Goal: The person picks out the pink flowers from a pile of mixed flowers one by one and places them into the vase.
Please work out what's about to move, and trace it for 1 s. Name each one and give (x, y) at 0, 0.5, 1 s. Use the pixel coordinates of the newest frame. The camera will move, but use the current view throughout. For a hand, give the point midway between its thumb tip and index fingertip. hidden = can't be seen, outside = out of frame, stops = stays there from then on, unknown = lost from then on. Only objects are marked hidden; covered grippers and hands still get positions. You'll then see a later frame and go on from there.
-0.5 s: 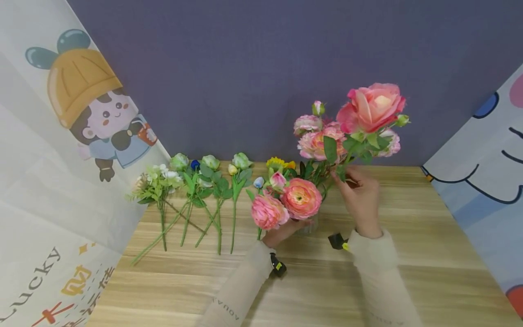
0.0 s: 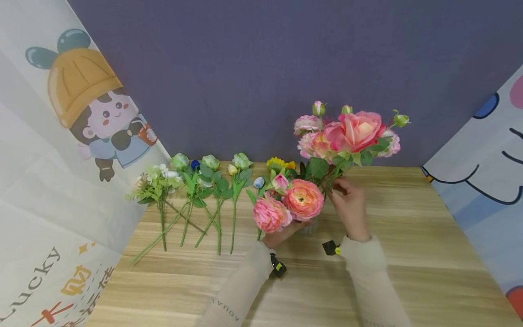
large pink rose: (357, 132) (354, 158) (334, 157)
right hand: (329, 185) (325, 191) (326, 197)

